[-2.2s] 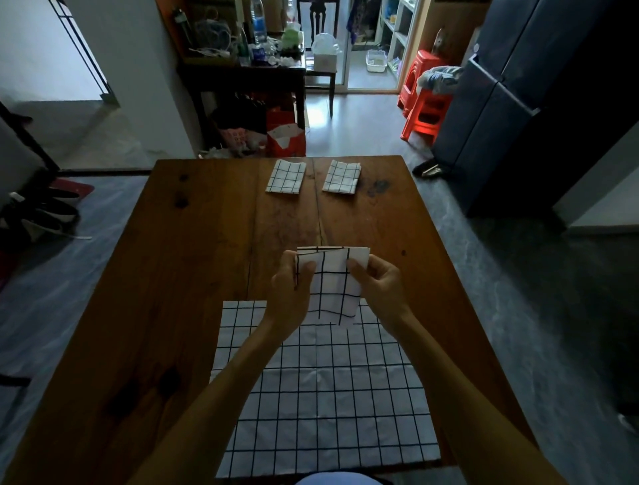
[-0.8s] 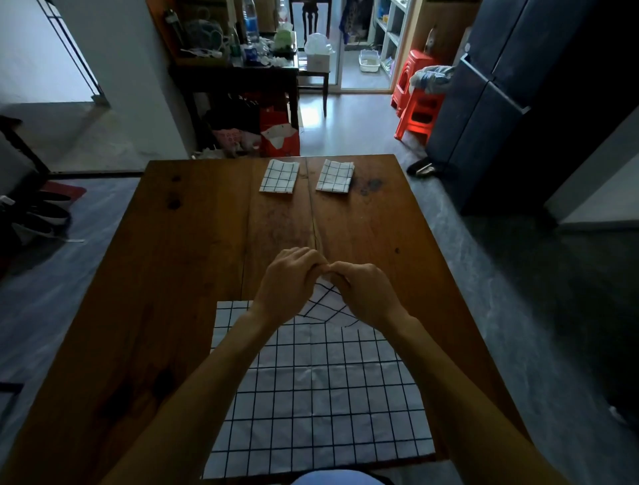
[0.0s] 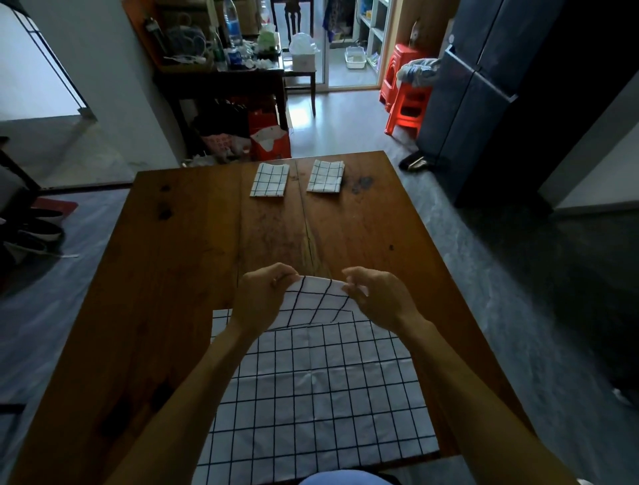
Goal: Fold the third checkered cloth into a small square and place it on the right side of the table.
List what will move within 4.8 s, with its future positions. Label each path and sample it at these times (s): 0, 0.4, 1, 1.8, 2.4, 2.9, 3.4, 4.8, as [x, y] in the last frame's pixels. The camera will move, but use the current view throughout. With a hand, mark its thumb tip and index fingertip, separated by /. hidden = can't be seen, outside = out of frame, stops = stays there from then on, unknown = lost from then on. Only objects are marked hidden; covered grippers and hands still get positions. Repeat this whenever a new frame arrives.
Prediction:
white checkered cloth: [313, 302] [305, 301] [301, 304] [302, 303] [304, 305] [322, 300] [330, 362] [325, 361]
left hand: [297, 274]/[297, 275] [284, 268]/[285, 268] [291, 273]/[292, 275] [301, 273]/[301, 275] [286, 271]/[285, 273] [288, 293]/[287, 291] [303, 336]/[300, 330] [327, 360]/[312, 332]
right hand: [344, 279]/[342, 274] [337, 278]/[334, 280] [324, 290]/[320, 266] [320, 287]/[319, 268] [338, 295]/[336, 284] [336, 288]/[333, 294] [341, 350]/[348, 326] [331, 365]/[335, 338]

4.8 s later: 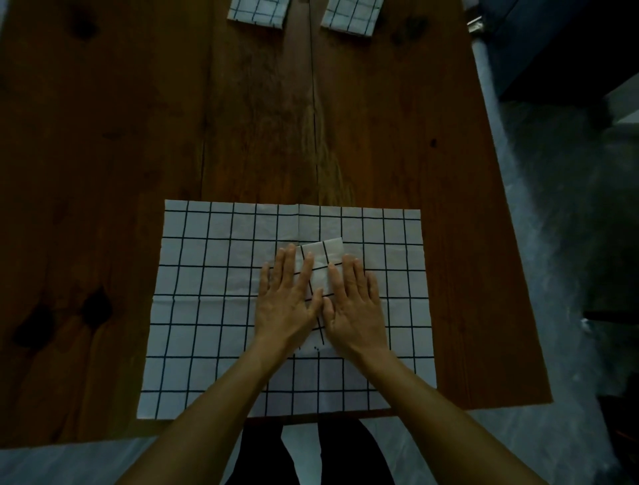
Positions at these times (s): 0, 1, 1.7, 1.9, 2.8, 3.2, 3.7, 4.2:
white checkered cloth: [318, 290] [325, 291] [322, 290] [326, 293] [326, 294] [325, 295] [321, 301] [325, 270]
left hand: [320, 289]/[304, 251] [323, 288]/[306, 249] [322, 288]/[306, 249] [322, 287]/[308, 249] [322, 286]/[308, 249] [323, 285]/[308, 247] [300, 270]/[299, 256] [299, 255]/[286, 237]
right hand: [325, 296]/[336, 262] [337, 318]/[350, 285] [326, 293]/[336, 260] [336, 323]/[346, 291] [336, 303]/[345, 271] [352, 341]/[360, 307] [344, 288]/[360, 254] [336, 255]/[339, 247]

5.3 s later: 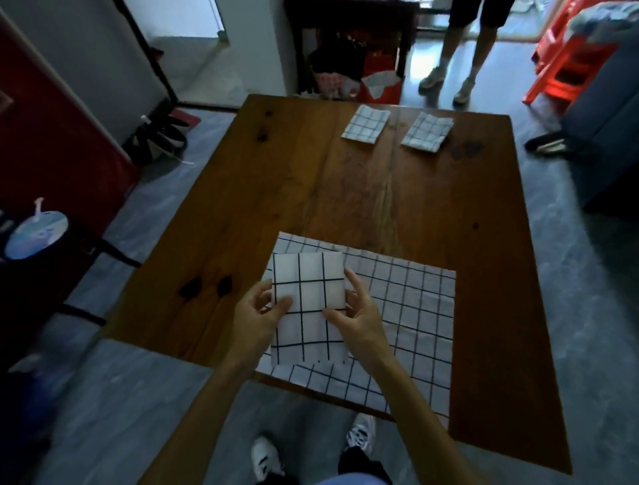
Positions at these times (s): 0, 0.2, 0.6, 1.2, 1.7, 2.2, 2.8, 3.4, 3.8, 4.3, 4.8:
white checkered cloth: [309, 307] [252, 326] [49, 425] outside outside [58, 155] [122, 101] [201, 46] [244, 37] [279, 72] [296, 114]
left hand: [292, 296]/[282, 280] [217, 326]/[212, 308] outside outside outside outside/[6, 123] [84, 71]/[90, 65] [177, 13]/[182, 5] [232, 4]/outside [276, 35]/[282, 28] [303, 81]/[309, 85]
right hand: [324, 307]/[344, 267] [253, 330]/[259, 297] outside outside outside [10, 132]/[27, 119] [92, 75]/[104, 65] [185, 20]/[198, 14] [226, 8]/[236, 3] [263, 49]/[268, 51] [282, 89]/[280, 99]

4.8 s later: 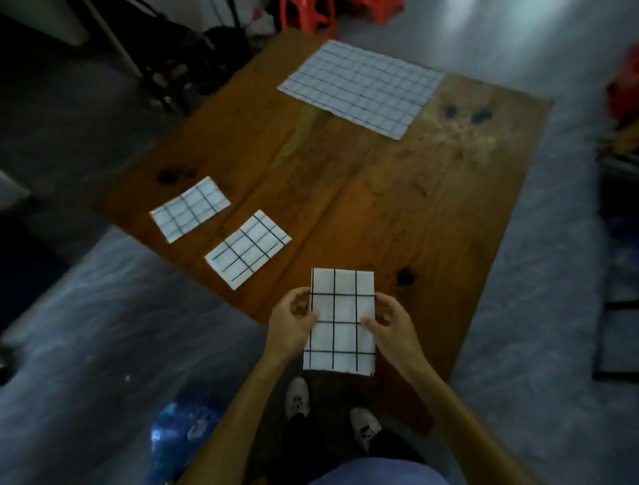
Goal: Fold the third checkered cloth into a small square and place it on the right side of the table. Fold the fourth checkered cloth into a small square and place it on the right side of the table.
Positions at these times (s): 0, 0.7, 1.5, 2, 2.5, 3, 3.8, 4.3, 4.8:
white checkered cloth: [341, 320] [321, 296] stops
left hand: [318, 310]/[312, 287] [311, 278]/[310, 258] outside outside outside outside/[625, 5] outside outside [459, 26]/[450, 37]
right hand: [361, 316]/[369, 290] [354, 303]/[375, 287] outside outside outside outside outside outside [451, 17]/[440, 27]

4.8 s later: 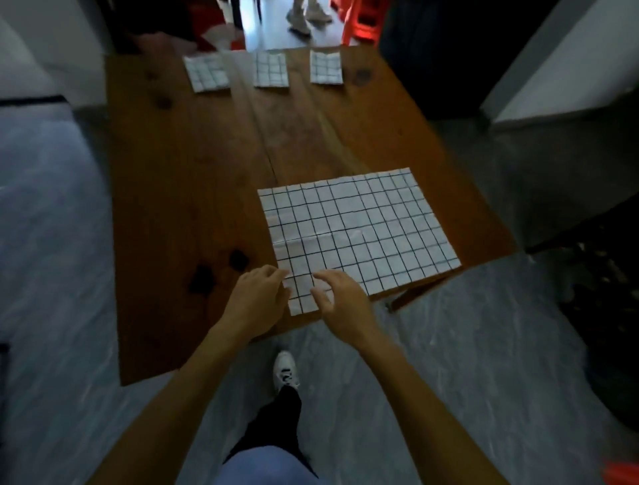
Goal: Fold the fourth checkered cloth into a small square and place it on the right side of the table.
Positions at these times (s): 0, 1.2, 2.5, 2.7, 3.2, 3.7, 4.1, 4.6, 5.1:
white checkered cloth: [355, 233] [363, 223] [403, 202] [438, 207] [467, 192] [403, 178] [352, 184] [333, 175] [337, 181]
left hand: [290, 285]/[288, 266] [289, 227]/[277, 225] [378, 156]/[371, 158] [436, 151]/[426, 159] [442, 153]/[443, 140] [364, 49]/[361, 41] [300, 86]/[301, 87] [290, 108]/[294, 104] [296, 160]/[300, 160]
right hand: [312, 287]/[313, 272] [290, 207]/[281, 201] [445, 151]/[437, 150] [497, 148]/[505, 118] [580, 112]/[570, 107] [502, 31]/[489, 24] [399, 70]/[391, 65] [377, 100]/[373, 95] [380, 158]/[377, 159]

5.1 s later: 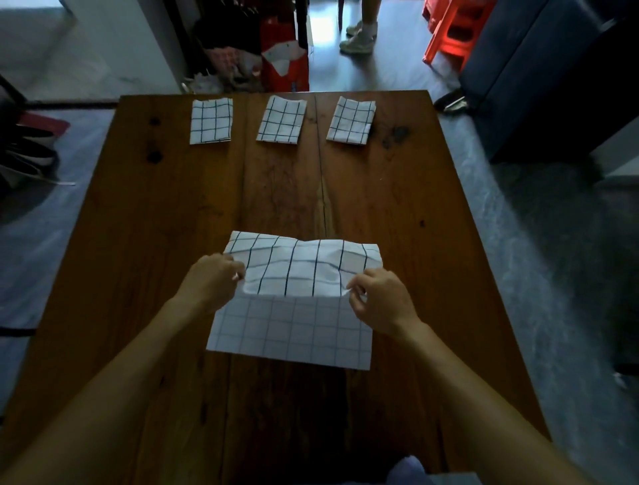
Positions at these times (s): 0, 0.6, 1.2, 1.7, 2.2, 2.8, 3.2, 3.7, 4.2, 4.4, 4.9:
left hand: [237, 273]/[246, 270] [265, 267]/[264, 251] [281, 275]/[268, 250] [281, 273]/[270, 253] [262, 263]/[247, 244] [262, 266]/[248, 242] [279, 269]/[271, 245] [293, 275]/[288, 250] [261, 270]/[254, 249] [271, 262]/[268, 248] [281, 258]/[285, 254]
right hand: [349, 288]/[348, 286] [341, 287]/[344, 278] [343, 287]/[365, 266] [318, 274]/[328, 252] [342, 269]/[357, 251] [342, 274]/[356, 257] [294, 276]/[298, 253] [292, 273]/[297, 251] [348, 281]/[358, 261] [329, 272]/[334, 253] [305, 259]/[306, 259]

